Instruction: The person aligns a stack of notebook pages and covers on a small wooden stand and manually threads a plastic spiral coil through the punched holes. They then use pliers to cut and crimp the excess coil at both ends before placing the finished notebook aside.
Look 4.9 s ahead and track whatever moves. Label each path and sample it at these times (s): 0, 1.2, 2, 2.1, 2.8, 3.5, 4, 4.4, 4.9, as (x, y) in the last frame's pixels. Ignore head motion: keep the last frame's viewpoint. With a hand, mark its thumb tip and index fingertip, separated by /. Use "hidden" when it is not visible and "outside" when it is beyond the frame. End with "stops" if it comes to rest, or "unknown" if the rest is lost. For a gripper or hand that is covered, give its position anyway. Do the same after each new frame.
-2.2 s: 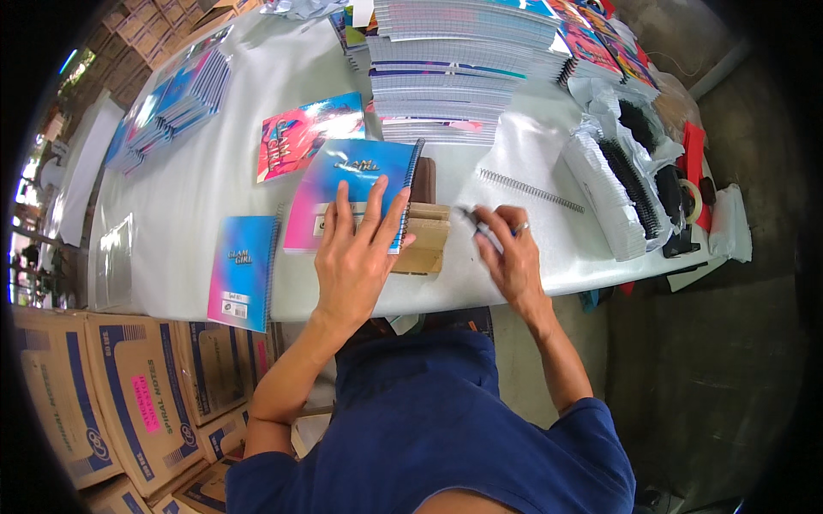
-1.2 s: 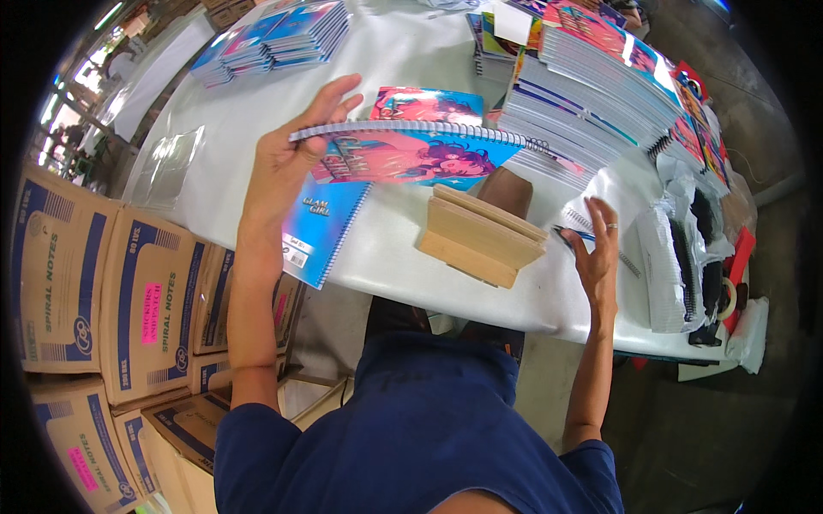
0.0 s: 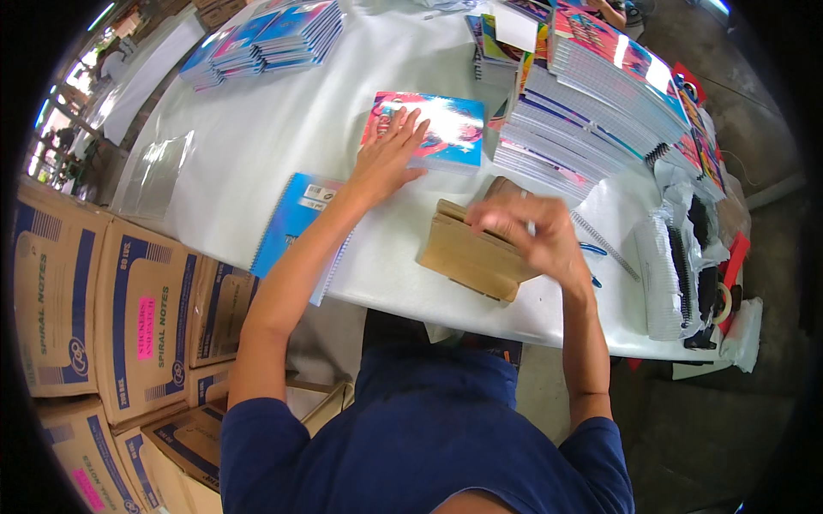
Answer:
pink and blue notebook: (426, 128) (489, 231) (473, 230) (475, 230) (476, 232) (476, 233) (477, 227) (494, 236) (497, 239)
brown leather pad: (503, 191) (503, 191) (503, 191) (503, 191) (503, 191) (503, 191) (549, 208) (571, 248) (562, 241)
black spiral coil: (604, 243) (604, 243) (604, 273) (604, 276) (599, 287) (583, 290) (590, 283) (581, 270) (581, 269)
left hand: (416, 166)/(424, 126) (453, 229)/(455, 176) (557, 267)/(583, 226) (556, 269)/(582, 227) (562, 277)/(586, 236) (564, 298)/(592, 245) (562, 288)/(603, 236) (540, 268)/(575, 189) (543, 271)/(579, 194)
right hand: (483, 222)/(476, 215) (540, 282)/(538, 260) (583, 265)/(588, 248) (579, 266)/(583, 251) (588, 279)/(588, 270) (560, 219)/(560, 210) (544, 236)/(541, 205) (598, 260)/(573, 236) (586, 265)/(563, 246)

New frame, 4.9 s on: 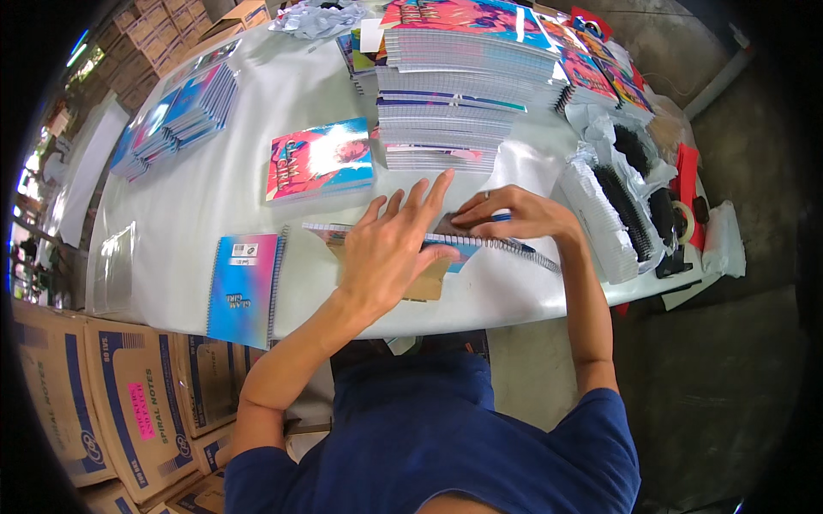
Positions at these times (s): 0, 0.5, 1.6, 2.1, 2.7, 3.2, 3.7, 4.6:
pink and blue notebook: (391, 244) (395, 243) (388, 246) (389, 240) (391, 240) (392, 235) (326, 180) (361, 218)
blue-handled pliers: (502, 231) (502, 231) (502, 231) (502, 231) (502, 231) (502, 231) (502, 231) (426, 306)
brown leather pad: (453, 225) (433, 218) (427, 211) (374, 218) (367, 207) (336, 206) (459, 195) (459, 195)
black spiral coil: (492, 244) (481, 244) (456, 239) (419, 237) (402, 233) (396, 225) (336, 136) (414, 229)
left hand: (449, 259)/(448, 173) (431, 254)/(426, 166) (389, 248)/(375, 160) (361, 238)/(306, 154) (346, 229)/(288, 168) (344, 227)/(291, 169) (237, 158)/(269, 116) (394, 264)/(399, 221)
right hand: (487, 239)/(464, 228) (480, 224)/(450, 216) (441, 217)/(409, 207) (405, 203)/(385, 198) (387, 195)/(367, 193) (364, 202)/(359, 195) (483, 228)/(488, 198) (430, 319)/(418, 310)

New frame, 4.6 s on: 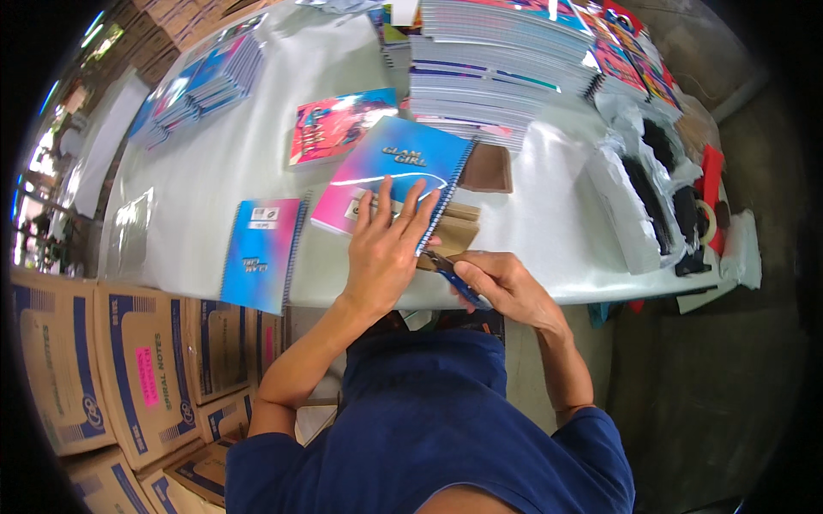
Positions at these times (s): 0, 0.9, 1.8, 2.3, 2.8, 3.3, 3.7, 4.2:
pink and blue notebook: (392, 182) (258, 255) stops
pink and blue notebook: (339, 123) (339, 123) (386, 137) (426, 210) (431, 205) (431, 205) (431, 205) (417, 210)
blue-handled pliers: (453, 276) hidden hidden (562, 195) stops
black spiral coil: (446, 197) (293, 254) stops
black spiral coil: hidden hidden hidden hidden hidden hidden (568, 210) (554, 231)
left hand: (423, 231)/(432, 187) (348, 184)/(336, 133) (313, 141)/(331, 113) (382, 220)/(367, 165) (298, 201)/(271, 154) (391, 173)/(348, 98) (489, 227)/(504, 166) (493, 226)/(505, 183)
right hand: (455, 290)/(444, 280) (509, 151)/(505, 135) (483, 175)/(485, 166) (494, 253)/(487, 220) (619, 168)/(625, 167) (632, 161)/(634, 160) (550, 201)/(543, 185) (524, 227)/(518, 209)

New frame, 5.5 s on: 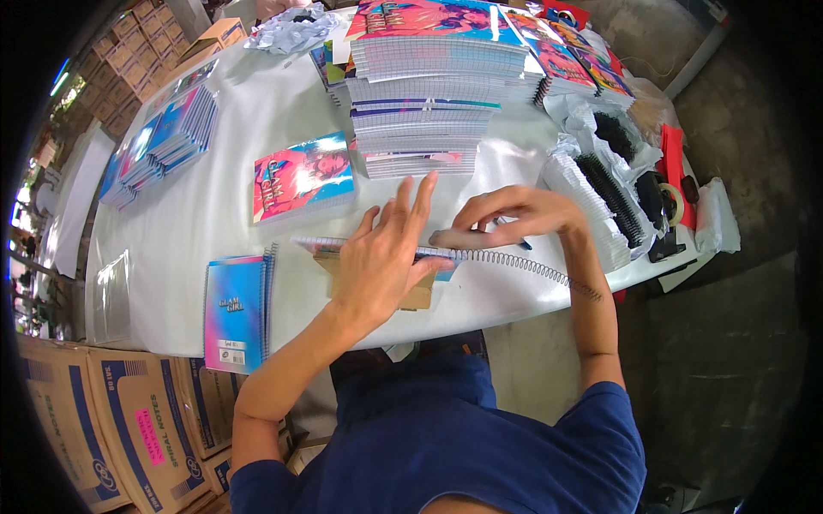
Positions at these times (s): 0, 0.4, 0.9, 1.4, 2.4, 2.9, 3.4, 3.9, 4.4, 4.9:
pink and blue notebook: (373, 254) (374, 254) (377, 255) (374, 258) (367, 247) (376, 245) (379, 246) (375, 246) (338, 245) (340, 234)
blue-handled pliers: (512, 235) (512, 235) (512, 235) (512, 235) (512, 235) (512, 235) (512, 235) (512, 235) (487, 227) (406, 312)
brown leather pad: (460, 238) (484, 221) (457, 221) (428, 224) (349, 230) (338, 217) (321, 216) (409, 210) stops
black spiral coil: (517, 262) (507, 251) (482, 249) (463, 248) (406, 246) (399, 233) (394, 234) (382, 234) (389, 246) (391, 237)
left hand: (446, 265)/(439, 176) (440, 264)/(431, 175) (416, 264)/(403, 171) (394, 258)/(372, 169) (342, 246)/(275, 174) (338, 238)/(277, 180) (335, 240)/(277, 183) (309, 232)/(333, 197) (386, 285)/(372, 240) (389, 275)/(384, 237)
right hand: (501, 231)/(470, 218) (491, 232)/(455, 215) (477, 232)/(437, 224) (435, 234)/(409, 220) (389, 223)/(368, 216) (372, 216)/(365, 208) (353, 221)/(348, 211) (425, 233)/(418, 200) (490, 244)/(494, 221) (420, 322)/(415, 302)

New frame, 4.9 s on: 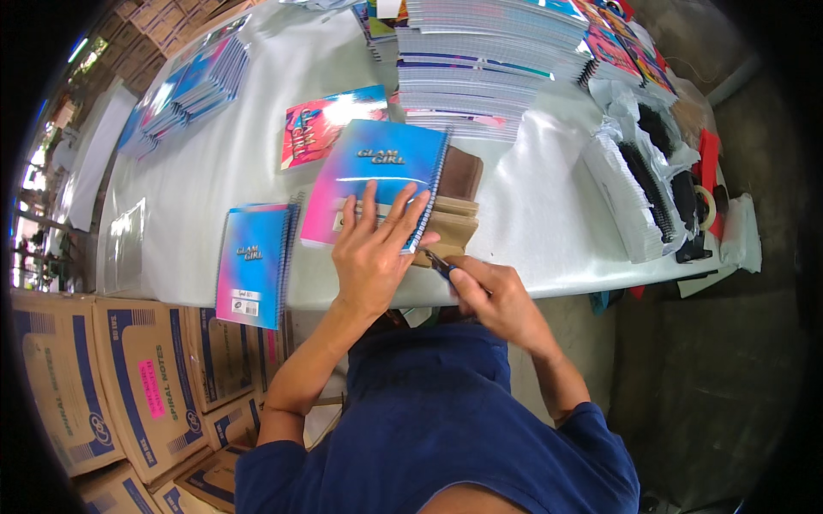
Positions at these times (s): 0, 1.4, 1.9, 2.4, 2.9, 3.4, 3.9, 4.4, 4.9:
pink and blue notebook: (377, 184) (241, 272) (251, 263) stops
pink and blue notebook: (328, 122) (328, 122) (328, 122) (335, 134) (327, 127) (433, 179) (416, 202) (401, 199) (401, 199)
blue-handled pliers: (445, 270) (545, 186) stops
black spiral coil: (430, 193) hidden (286, 259) stops
left hand: (423, 233)/(424, 191) (225, 264)/(224, 237) (319, 192)/(306, 143) (339, 174)/(338, 145) (282, 132)/(279, 110) (353, 167)/(376, 119) (376, 224)/(350, 164) (302, 201)/(259, 159) (379, 183)/(330, 109)
right hand: (451, 285)/(447, 264) (275, 318)/(257, 300) (391, 172)/(383, 165) (386, 139)/(393, 157) (412, 141)/(420, 138) (509, 220)/(513, 213) (489, 245)/(479, 226) (614, 149)/(618, 147) (616, 130)/(611, 118)

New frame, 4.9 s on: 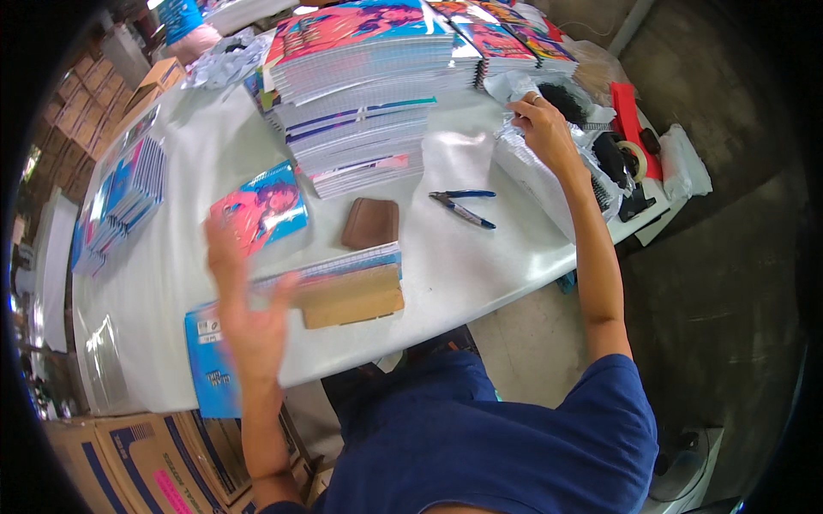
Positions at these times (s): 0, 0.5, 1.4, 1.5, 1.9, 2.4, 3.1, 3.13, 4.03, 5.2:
pink and blue notebook: (324, 271) (309, 275) (308, 282) (307, 285) (311, 276) (315, 274) (325, 270) (325, 271) (326, 268) (333, 263)
brown leather pad: (370, 224) (370, 224) (365, 219) (365, 221) (386, 236) (375, 231) (354, 229) (364, 219) (311, 232) (356, 213)
black spiral coil: (566, 139) (446, 236) (449, 271) (443, 270) (444, 238) (421, 243) (405, 238) (404, 239) (361, 248) (327, 257)
left hand: (294, 268)/(231, 216) (394, 262)/(386, 221) (414, 284)/(410, 223) (409, 286)/(407, 222) (393, 269)/(357, 180) (371, 274)/(331, 182) (343, 276)/(298, 189) (341, 276)/(296, 190) (297, 280)/(226, 212) (270, 280)/(269, 229)
right hand: (516, 124)/(508, 114) (408, 248)/(399, 237) (393, 226)/(385, 209) (383, 235)/(373, 214) (416, 232)/(396, 228) (409, 224)/(388, 225) (377, 222)/(361, 227) (378, 218)/(362, 225) (326, 218)/(308, 228) (359, 229)/(351, 212)

